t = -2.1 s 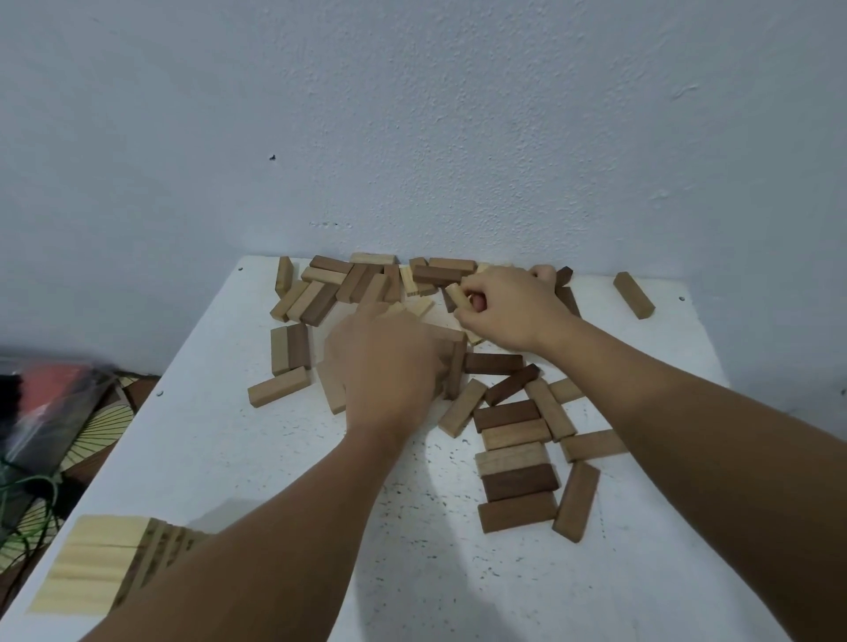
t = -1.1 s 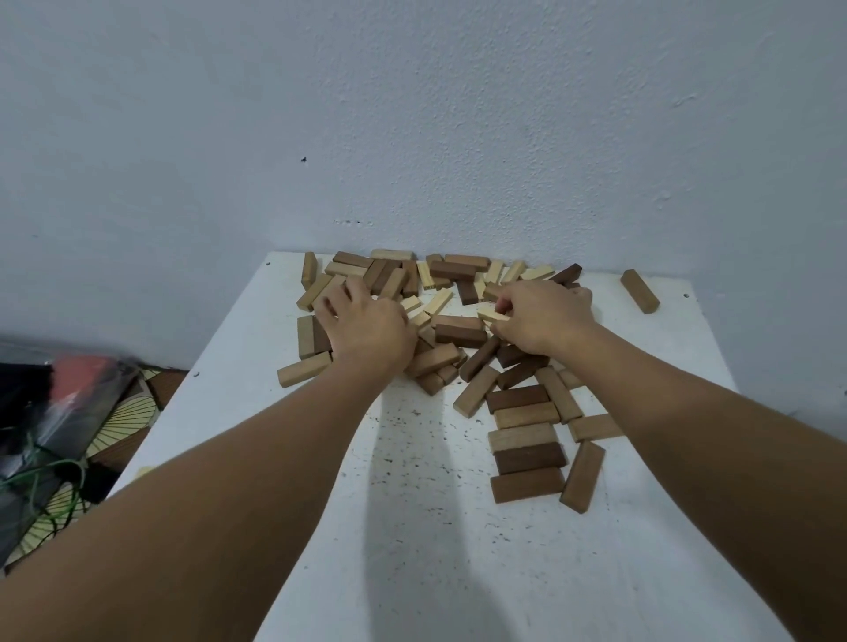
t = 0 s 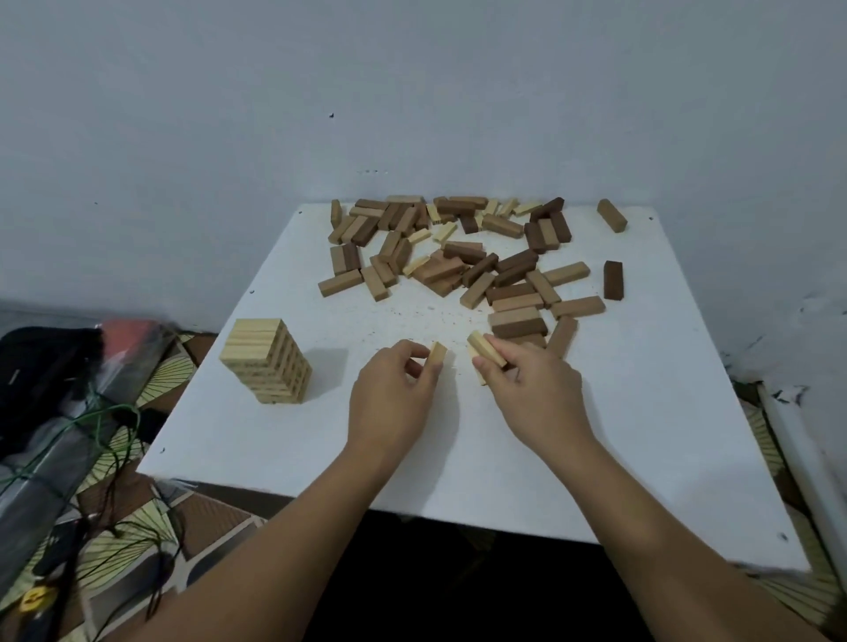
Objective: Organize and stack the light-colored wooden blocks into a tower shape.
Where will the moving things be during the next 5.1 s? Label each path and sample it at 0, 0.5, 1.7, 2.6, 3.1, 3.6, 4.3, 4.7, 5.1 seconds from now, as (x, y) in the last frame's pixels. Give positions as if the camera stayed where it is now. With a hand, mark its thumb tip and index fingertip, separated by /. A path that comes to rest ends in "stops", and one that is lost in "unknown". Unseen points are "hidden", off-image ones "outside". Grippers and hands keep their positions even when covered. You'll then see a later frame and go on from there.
light wooden block: (435, 357) (437, 407) (441, 404) (445, 403) (444, 405) (320, 298) (227, 338) stops
light wooden block: (487, 349) (487, 387) (473, 403) (473, 403) (473, 407) (359, 300) (260, 335) stops
light wooden block: (482, 373) (474, 403) (458, 402) (459, 403) (458, 405) (339, 299) (242, 336) stops
left hand: (439, 347)/(431, 353) (432, 390)/(429, 377) (464, 429)/(440, 374) (453, 427)/(455, 381) (455, 429)/(460, 384) (330, 328)/(341, 269) (228, 361)/(241, 314) (222, 372)/(241, 299) (223, 365)/(242, 316)
right hand: (480, 352)/(483, 329) (490, 385)/(496, 346) (498, 396)/(485, 370) (464, 419)/(469, 372) (462, 425)/(465, 379) (340, 331)/(345, 269) (237, 359)/(251, 310) (246, 359)/(260, 299) (252, 359)/(261, 313)

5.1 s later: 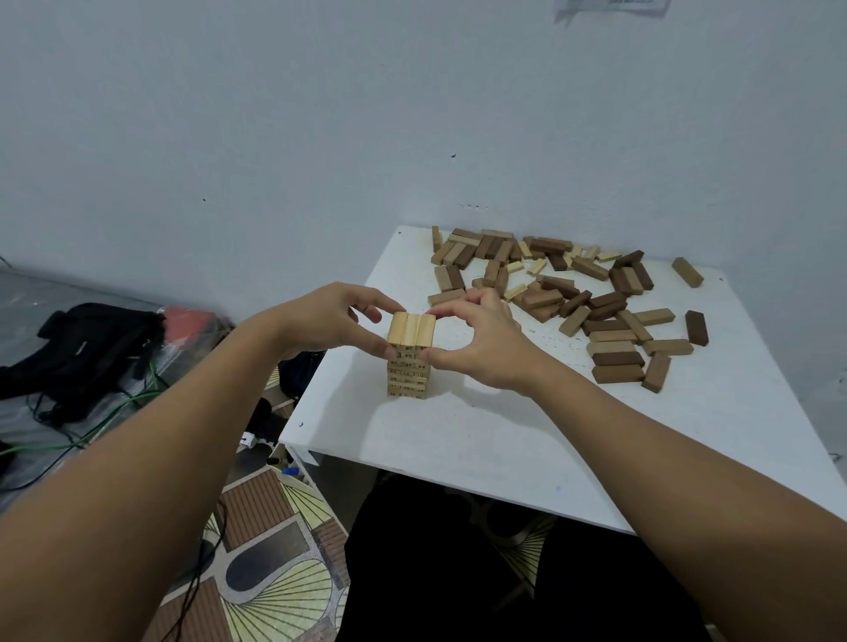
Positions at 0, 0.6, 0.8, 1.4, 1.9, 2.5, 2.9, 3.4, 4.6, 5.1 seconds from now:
light wooden block: (536, 266) (536, 266) (536, 266) (536, 266) (536, 266) (536, 266) (536, 266) (536, 266) (507, 290) (506, 291)
left hand: (394, 352)/(406, 313) (402, 354)/(413, 307) (404, 352)/(414, 314) (403, 354)/(416, 304) (328, 287)/(365, 312) (325, 316)/(386, 337) (314, 264)/(357, 283) (547, 287)/(542, 280) (507, 295)/(509, 287) (507, 296)/(507, 289)
right hand: (420, 350)/(425, 312) (415, 352)/(420, 308) (415, 352)/(419, 312) (418, 345)/(430, 292) (477, 324)/(471, 322) (462, 345)/(418, 357) (522, 313)/(505, 310) (592, 314)/(575, 289) (545, 268)/(527, 261) (516, 270)/(511, 262)

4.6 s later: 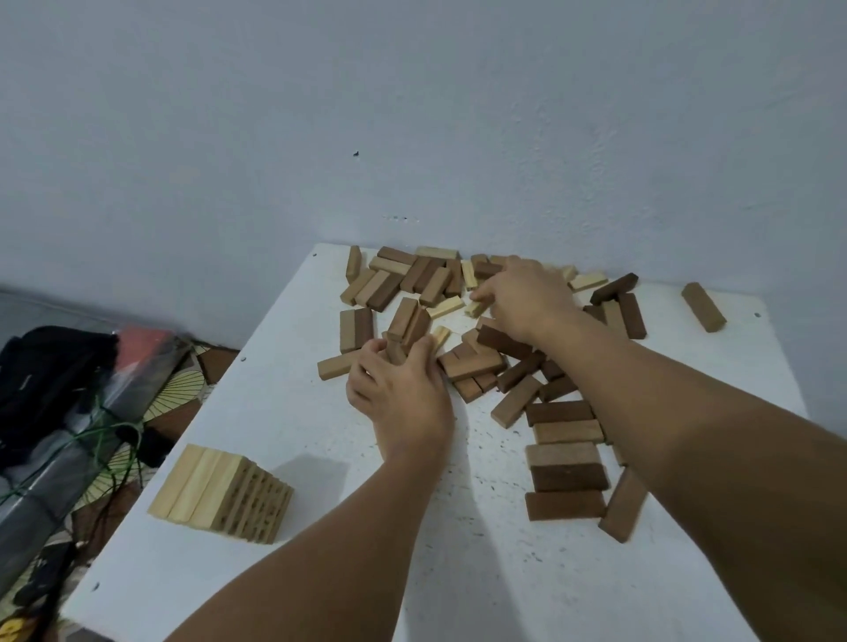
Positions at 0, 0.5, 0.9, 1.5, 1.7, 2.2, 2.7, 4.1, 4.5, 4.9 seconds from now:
light wooden block: (438, 339) (437, 339) (429, 341) (439, 381) (430, 468) (448, 555) (458, 544) (461, 559) (452, 532) (455, 530)
light wooden block: (446, 307) (442, 311) (458, 314) (519, 453) (499, 550) (477, 573) (483, 586) (467, 568) (455, 554) (454, 552)
light wooden block: (478, 308) (456, 302) (455, 320) (505, 446) (506, 567) (499, 569) (508, 604) (473, 583) (459, 568) (455, 568)
left hand: (427, 356)/(432, 342) (427, 357)/(430, 345) (426, 362)/(420, 351) (427, 407)/(425, 389) (417, 490)/(412, 468) (450, 573)/(435, 520) (464, 588)/(457, 545) (459, 626)/(459, 557) (441, 590)/(433, 520) (440, 578)/(434, 525)
right hand: (489, 309)/(467, 296) (446, 314)/(444, 299) (452, 324)/(458, 307) (505, 467)/(529, 454) (488, 565)/(510, 554) (486, 591)/(501, 606) (513, 568)/(510, 534) (507, 571)/(501, 519) (499, 580)/(496, 541) (486, 580)/(490, 547)

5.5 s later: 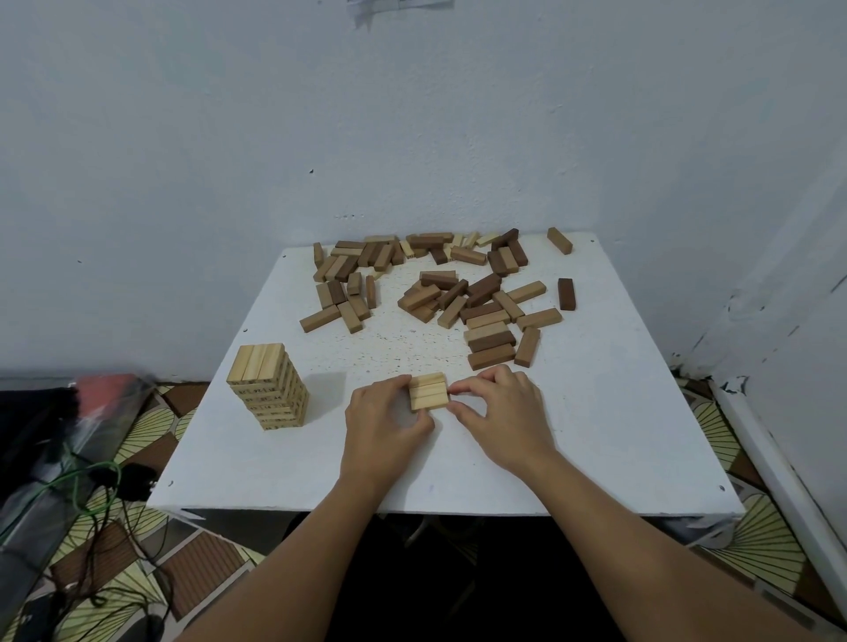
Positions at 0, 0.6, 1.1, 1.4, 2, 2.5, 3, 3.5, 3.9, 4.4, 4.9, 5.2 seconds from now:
light wooden block: (427, 380) (427, 379) (427, 379) (427, 377) (426, 378) (427, 379) (427, 379) (428, 378) (426, 375) (375, 280) (249, 337) (248, 344)
light wooden block: (429, 390) (428, 390) (430, 390) (429, 388) (428, 390) (429, 390) (429, 390) (429, 389) (427, 386) (376, 294) (247, 350) (246, 357)
light wooden block: (430, 402) (430, 402) (432, 400) (432, 399) (429, 400) (430, 400) (430, 400) (431, 401) (429, 398) (377, 308) (245, 363) (244, 369)
left hand: (426, 408)/(414, 378) (424, 409)/(410, 399) (426, 410)/(402, 385) (432, 407)/(405, 366) (430, 411)/(412, 378) (429, 412)/(411, 397) (428, 412)/(413, 404) (434, 409)/(414, 367) (431, 403)/(420, 370) (372, 311)/(362, 260) (237, 373)/(245, 329) (235, 377)/(244, 337)
right hand: (450, 399)/(450, 384) (451, 398)/(453, 383) (450, 399)/(454, 374) (446, 403)/(452, 369) (445, 403)/(449, 391) (445, 404)/(454, 396) (446, 405)/(453, 396) (445, 402)/(439, 358) (445, 394)/(436, 367) (392, 317)/(386, 279) (256, 364)/(268, 329) (257, 367)/(265, 336)

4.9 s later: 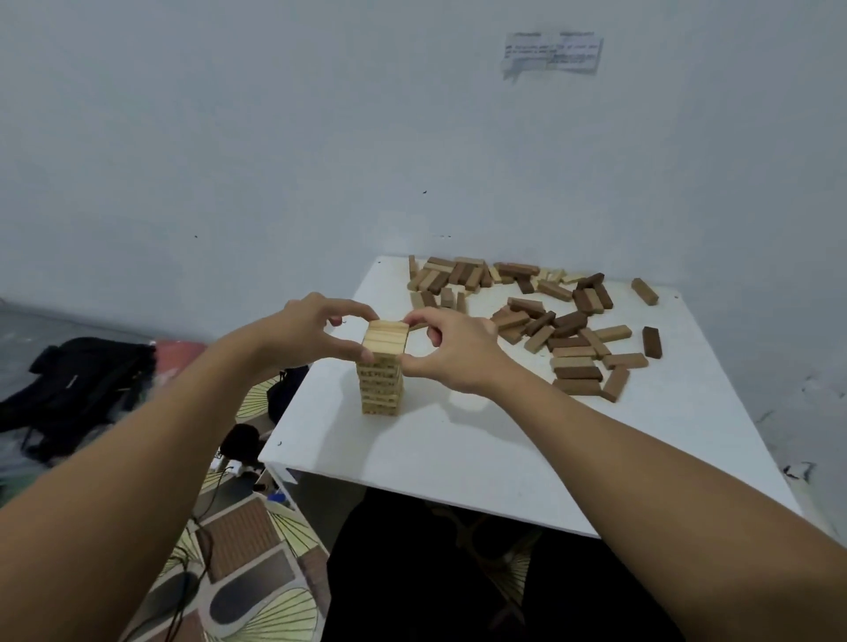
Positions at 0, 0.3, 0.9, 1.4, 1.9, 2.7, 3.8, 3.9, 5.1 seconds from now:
left hand: (376, 356)/(381, 319) (368, 359)/(374, 326) (367, 369)/(377, 328) (363, 372)/(372, 333) (357, 373)/(364, 332) (324, 306)/(340, 316) (336, 307)/(376, 320) (335, 307)/(374, 319) (336, 311)/(369, 320)
right hand: (393, 351)/(401, 323) (388, 354)/(394, 328) (392, 358)/(396, 332) (389, 361)/(394, 327) (387, 362)/(391, 330) (421, 316)/(408, 308) (396, 321)/(389, 323) (403, 322)/(374, 326) (399, 317)/(388, 314)

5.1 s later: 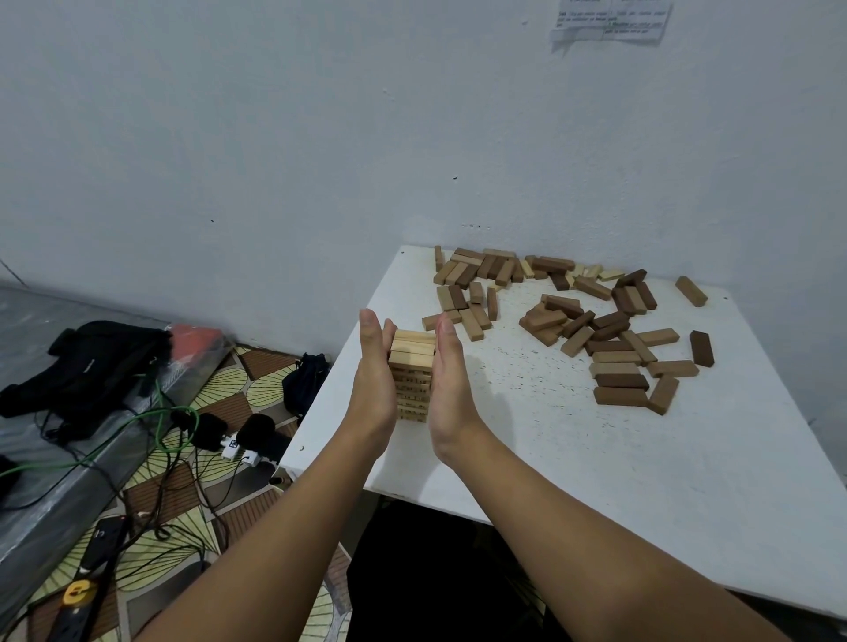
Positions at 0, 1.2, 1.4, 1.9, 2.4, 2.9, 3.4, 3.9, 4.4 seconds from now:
light wooden block: (527, 267) (527, 267) (527, 267) (527, 267) (566, 285) (569, 290) (569, 291) (574, 281) (583, 310)
left hand: (370, 312)/(399, 320) (560, 291)/(550, 263) (578, 314)/(563, 292) (577, 285)/(569, 273) (582, 292)/(566, 278) (587, 293)/(568, 282) (586, 296)/(566, 281) (598, 281)/(566, 273) (603, 315)/(578, 293)
right hand: (436, 319)/(421, 314) (599, 330)/(598, 316) (612, 327)/(611, 308) (618, 284)/(608, 270) (620, 281)/(599, 264) (615, 288)/(592, 269) (608, 292)/(589, 273) (612, 286)/(617, 271) (627, 315)/(642, 312)

